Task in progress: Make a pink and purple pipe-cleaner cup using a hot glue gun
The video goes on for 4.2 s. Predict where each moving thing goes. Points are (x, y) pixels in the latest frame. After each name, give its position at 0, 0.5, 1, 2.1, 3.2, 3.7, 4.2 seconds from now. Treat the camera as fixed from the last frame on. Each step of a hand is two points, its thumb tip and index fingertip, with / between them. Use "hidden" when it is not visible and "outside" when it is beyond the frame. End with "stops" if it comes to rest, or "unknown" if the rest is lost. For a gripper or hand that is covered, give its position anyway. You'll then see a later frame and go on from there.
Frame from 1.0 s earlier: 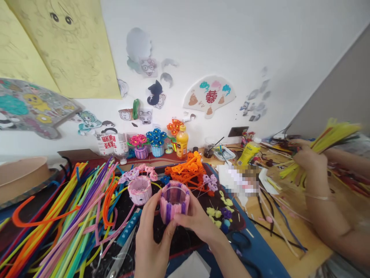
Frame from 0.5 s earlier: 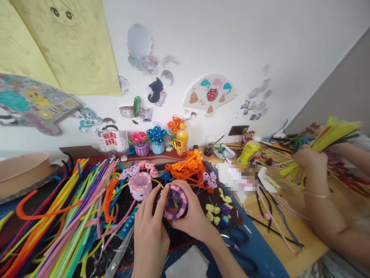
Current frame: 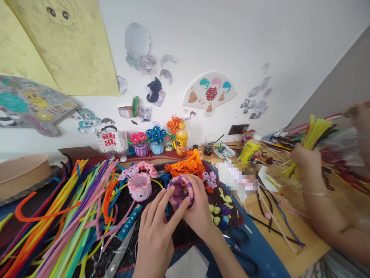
pink and purple striped pipe-cleaner cup: (181, 194) (185, 194) (179, 212) (180, 203) (170, 201) (168, 204) (168, 196)
left hand: (161, 220)/(188, 199) (157, 216)/(170, 194) (153, 214)/(165, 194) (160, 213)/(169, 194) (169, 209)/(164, 190) (155, 205)/(154, 195) (156, 204)/(160, 189)
right hand: (177, 202)/(182, 178) (174, 198)/(181, 181) (176, 215)/(170, 197) (176, 203)/(174, 187) (177, 187)/(167, 189) (172, 216)/(172, 182) (175, 205)/(173, 180)

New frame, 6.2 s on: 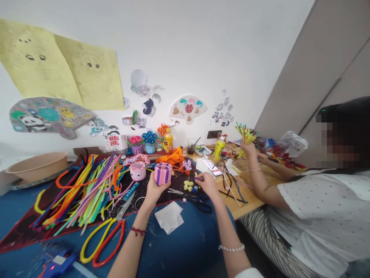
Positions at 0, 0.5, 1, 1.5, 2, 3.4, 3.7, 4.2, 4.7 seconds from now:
dark purple pipe-cleaner flower: (199, 178) (183, 152) (175, 147) (177, 159) (177, 159) hidden hidden hidden hidden
lilac pipe-cleaner flower bunch: (187, 164) (187, 164) (187, 164) (187, 164) (187, 164) (163, 151) (164, 155) (166, 146) (167, 144)
right hand: (196, 178)/(198, 179) (182, 154)/(180, 153) (175, 150)/(171, 147) (184, 151)/(183, 142) (186, 168)/(188, 161) (165, 153)/(160, 146) (165, 153)/(160, 143) (165, 148)/(164, 147) (168, 147)/(164, 144)

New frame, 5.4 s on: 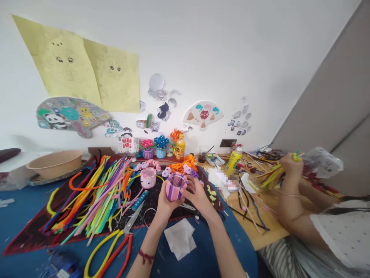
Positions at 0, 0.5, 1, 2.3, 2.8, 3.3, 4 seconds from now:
pink and purple striped pipe-cleaner cup: (176, 187) (174, 190) (173, 188) (175, 188) (179, 188) (167, 186) (176, 186)
lilac pipe-cleaner flower bunch: (188, 170) (174, 174) (181, 159) (173, 166) (197, 158) (192, 178) hidden
left hand: (185, 198)/(174, 181) (181, 198)/(171, 181) (181, 197)/(171, 180) (184, 195)/(175, 180) (187, 196)/(178, 185) (176, 189)/(163, 182) (181, 192)/(171, 182)
right hand: (181, 189)/(184, 177) (169, 183)/(172, 176) (177, 164)/(174, 164) (176, 173)/(175, 172) (192, 164)/(190, 165) (187, 182)/(191, 186) (179, 190)/(184, 178)

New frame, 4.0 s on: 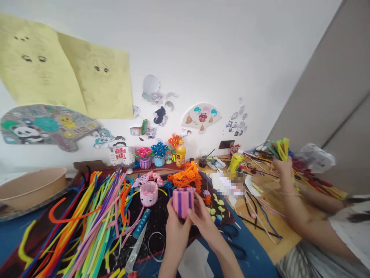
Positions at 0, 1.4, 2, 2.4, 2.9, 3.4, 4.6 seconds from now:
pink and purple striped pipe-cleaner cup: (183, 202) (186, 196) (193, 204) (189, 205) (185, 206) (187, 200) (190, 206)
left hand: (191, 210)/(176, 197) (184, 205)/(176, 200) (184, 203)/(181, 209) (187, 213)/(186, 214) (186, 212)/(184, 210) (178, 204)/(176, 192) (184, 208)/(180, 195)
right hand: (189, 209)/(192, 191) (198, 203)/(190, 187) (206, 204)/(195, 186) (201, 215)/(200, 186) (196, 211)/(192, 191) (196, 200)/(189, 191) (194, 223)/(194, 194)

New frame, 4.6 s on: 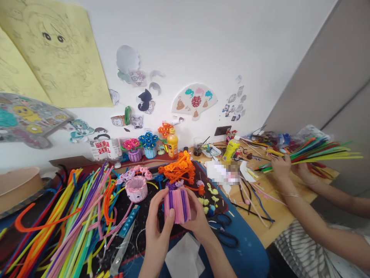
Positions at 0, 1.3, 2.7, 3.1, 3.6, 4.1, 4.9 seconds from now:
pink and purple striped pipe-cleaner cup: (177, 205) (176, 215) (176, 219) (176, 217) (174, 218) (170, 221) (170, 222)
purple pipe cleaner: hidden hidden hidden hidden hidden (109, 189) (187, 250)
left hand: (170, 209)/(166, 193) (159, 199)/(170, 196) (100, 210)/(103, 204) (78, 215)/(81, 217) (80, 206)/(76, 208) (112, 197)/(120, 196) (149, 236)/(148, 246)
right hand: (180, 225)/(183, 191) (173, 238)/(172, 197) (171, 229)/(174, 203) (169, 233)/(173, 202) (171, 233)/(170, 206) (172, 233)/(166, 208) (191, 237)/(185, 230)

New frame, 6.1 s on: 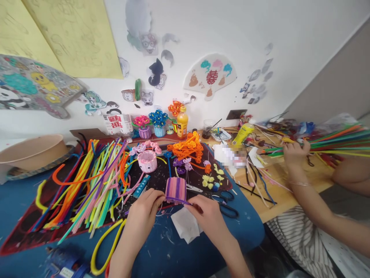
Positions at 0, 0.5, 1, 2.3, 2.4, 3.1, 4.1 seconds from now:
pink pipe cleaner: hidden hidden hidden (88, 169) (90, 158) (178, 199) (176, 198)
left hand: (162, 196)/(164, 200) (160, 200)/(163, 202) (158, 204)/(162, 209) (89, 177)/(91, 182) (84, 173)/(84, 175) (163, 196)/(167, 198) (162, 199)/(166, 193)
right hand: (186, 204)/(188, 209) (187, 203)/(188, 210) (190, 203)/(188, 209) (187, 212)/(179, 210) (187, 212)/(179, 210) (196, 201)/(192, 203) (187, 197)/(184, 202)

